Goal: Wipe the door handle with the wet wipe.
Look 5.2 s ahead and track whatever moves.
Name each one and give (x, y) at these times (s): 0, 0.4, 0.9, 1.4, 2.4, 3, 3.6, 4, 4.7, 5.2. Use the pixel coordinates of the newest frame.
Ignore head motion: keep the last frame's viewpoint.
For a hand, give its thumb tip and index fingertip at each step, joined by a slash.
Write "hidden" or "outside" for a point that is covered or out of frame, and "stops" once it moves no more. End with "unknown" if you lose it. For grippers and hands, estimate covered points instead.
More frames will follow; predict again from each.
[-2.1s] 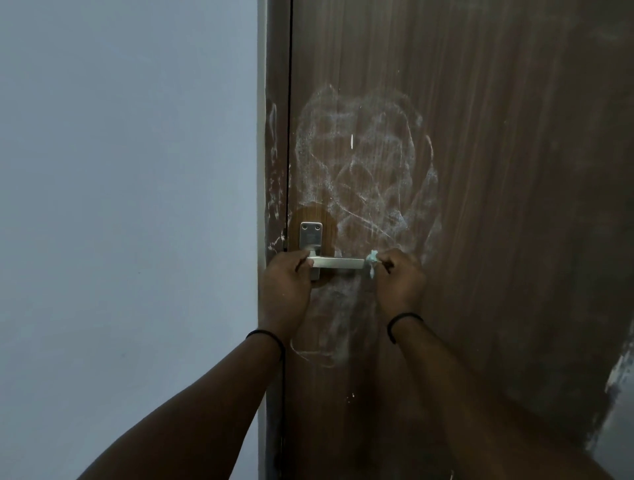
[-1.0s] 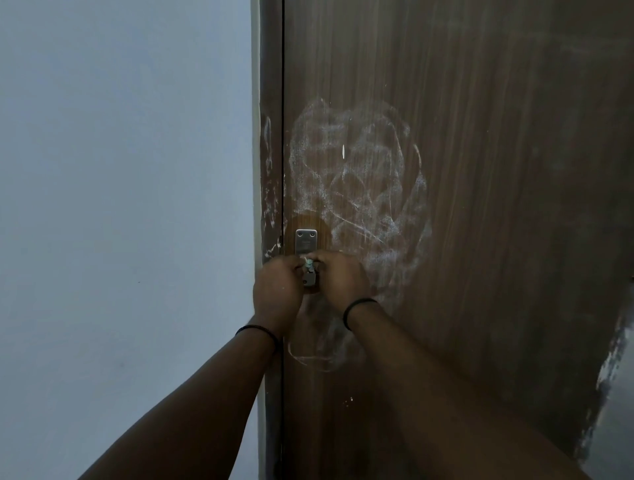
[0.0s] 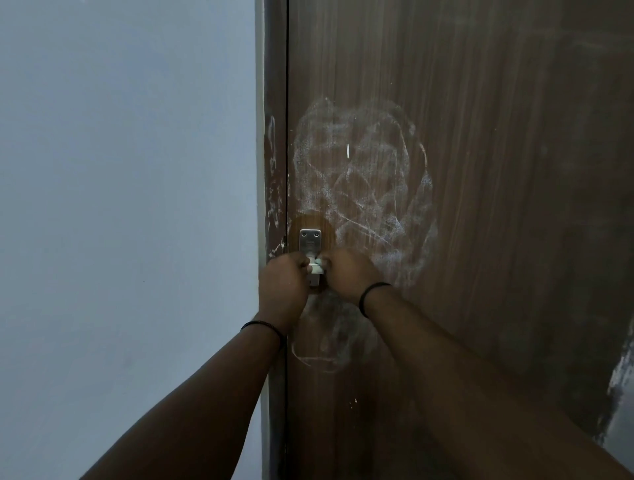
crumpled pale green wet wipe: (316, 265) (349, 269) (320, 279) (348, 271) (347, 262) (309, 254) (307, 256) (311, 250) (301, 224) (313, 231)
left hand: (307, 266)/(311, 267) (306, 262)/(308, 264) (304, 266)/(310, 270) (305, 263)/(309, 266) (304, 266)/(311, 266) (285, 257)/(294, 244) (296, 255)/(297, 243) (300, 249)/(303, 241) (287, 224)/(300, 227) (295, 230)/(303, 221)
right hand: (326, 266)/(322, 270) (354, 257)/(346, 267) (326, 280)/(320, 272) (348, 277)/(348, 263) (350, 265)/(351, 255) (311, 251)/(307, 243) (313, 256)/(309, 249) (312, 252)/(311, 253) (308, 218)/(301, 224) (329, 230)/(316, 229)

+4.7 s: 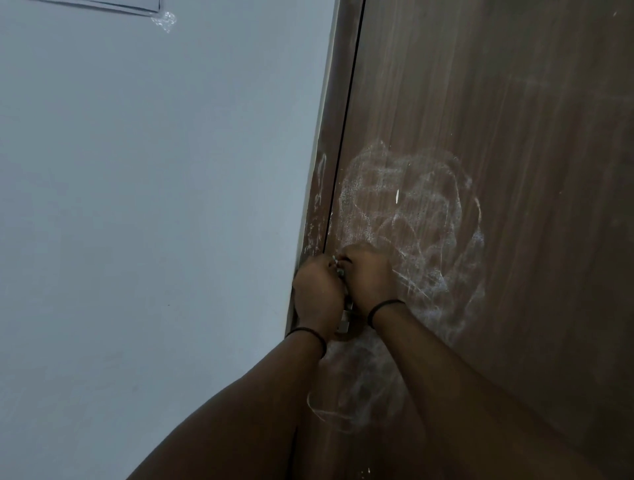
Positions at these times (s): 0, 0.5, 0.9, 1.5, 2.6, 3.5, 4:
crumpled pale green wet wipe: (338, 265) (350, 274) (353, 277) (363, 295) (354, 306) (330, 334) (326, 307)
left hand: (325, 264)/(338, 269) (333, 273)/(341, 264) (317, 304)/(326, 295) (316, 313)/(324, 306) (320, 320)/(332, 313) (322, 344)/(328, 342) (327, 310)/(330, 301)
right hand: (346, 260)/(338, 265) (367, 276)/(353, 272) (365, 281)/(360, 291) (365, 300)/(369, 298) (356, 321)/(358, 319) (328, 338)/(328, 341) (350, 349)/(331, 352)

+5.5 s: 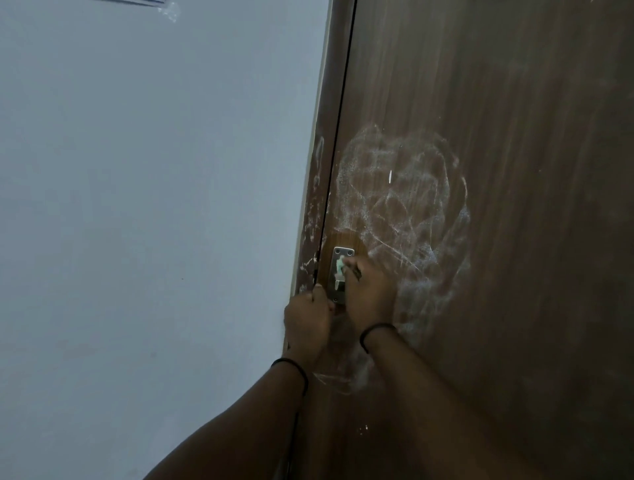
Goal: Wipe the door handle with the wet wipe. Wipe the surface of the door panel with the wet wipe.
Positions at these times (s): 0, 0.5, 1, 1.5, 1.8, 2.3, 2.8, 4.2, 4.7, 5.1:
crumpled pale green wet wipe: (341, 268) (330, 265) (366, 272) (361, 266) (375, 260) (366, 251) (333, 239) (342, 210) (343, 196) (341, 197)
left hand: (316, 285)/(337, 306) (313, 281)/(326, 289) (332, 271)/(341, 276) (358, 270)/(367, 269) (346, 273)/(357, 271) (348, 296)/(332, 263) (343, 293)/(343, 261) (346, 291)/(342, 265) (355, 272)/(349, 247) (352, 273)/(347, 244)
right hand: (347, 268)/(341, 260) (339, 266)/(335, 269) (384, 271)/(369, 269) (372, 266)/(366, 261) (378, 260)/(380, 248) (369, 250)/(367, 241) (339, 235)/(333, 238) (351, 205)/(349, 211) (352, 195)/(346, 198) (348, 195)/(343, 200)

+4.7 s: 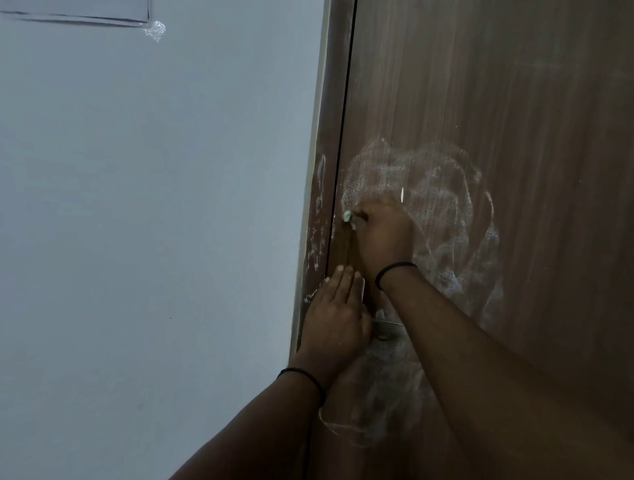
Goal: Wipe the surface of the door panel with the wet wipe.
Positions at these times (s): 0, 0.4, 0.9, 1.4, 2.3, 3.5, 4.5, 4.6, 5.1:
crumpled pale green wet wipe: (349, 219) (346, 220) (370, 218) (377, 238) (380, 238) (375, 204) (349, 188) (334, 206) (348, 179)
left hand: (365, 305)/(358, 275) (362, 306)/(355, 272) (367, 302)/(357, 268) (367, 298)/(353, 274) (370, 297)/(353, 276) (372, 287)/(366, 255) (375, 285)/(366, 257) stops
right hand: (358, 217)/(353, 221) (355, 218)/(348, 223) (380, 213)/(375, 218) (383, 234)/(382, 245) (388, 230)/(379, 234) (381, 200)/(379, 206) (357, 193)/(348, 188) (346, 206)/(340, 214) (352, 210)/(344, 184)

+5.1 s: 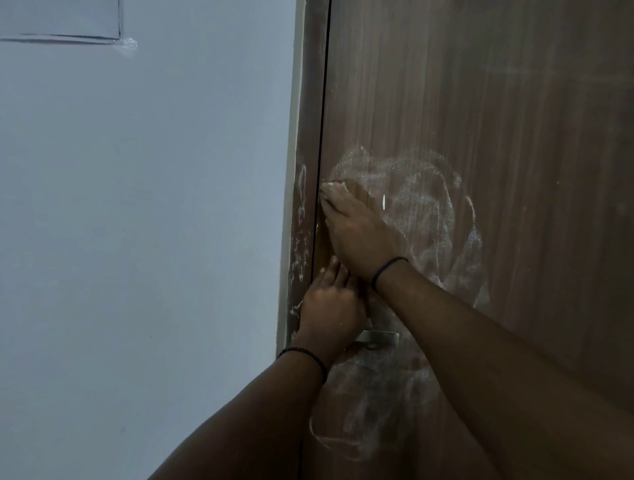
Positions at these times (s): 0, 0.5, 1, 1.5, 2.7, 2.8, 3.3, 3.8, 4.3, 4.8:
crumpled pale green wet wipe: (329, 188) (337, 190) (353, 177) (378, 199) (387, 175) (384, 214) (385, 220) (389, 225) (396, 219) (404, 209)
left hand: (360, 292)/(356, 266) (361, 292)/(357, 272) (359, 295)/(351, 266) (360, 295)/(349, 266) (361, 293)/(352, 262) (363, 291)/(352, 261) (362, 290)/(353, 266) (381, 244)/(388, 219) (388, 219)/(385, 221) (398, 209)/(398, 210)
right hand: (334, 219)/(325, 193) (332, 227)/(339, 189) (344, 213)/(357, 176) (371, 232)/(382, 197) (374, 210)/(388, 177) (372, 247)/(386, 213) (389, 242)/(386, 211) (394, 222)/(393, 223) (431, 301)/(419, 289) (426, 304)/(423, 290)

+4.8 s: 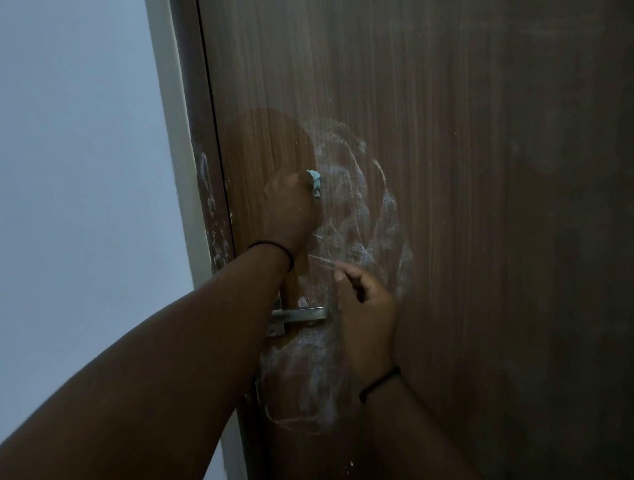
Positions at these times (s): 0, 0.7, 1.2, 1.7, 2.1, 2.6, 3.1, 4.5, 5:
crumpled pale green wet wipe: (314, 183) (324, 198) (332, 237) (324, 263) (302, 245) (303, 204) hidden hidden hidden
left hand: (307, 184)/(310, 185) (317, 201)/(314, 208) (325, 239)/(324, 242) (319, 263)/(315, 253) (299, 246)/(291, 251) (280, 203)/(263, 167) stops
right hand: (340, 273)/(334, 261) (398, 235)/(360, 234) (413, 263)/(366, 266) (371, 297)/(360, 295) (310, 255)/(302, 241) (307, 209)/(308, 201) (294, 204)/(303, 168) (323, 212)/(327, 173) (348, 186)/(366, 153)

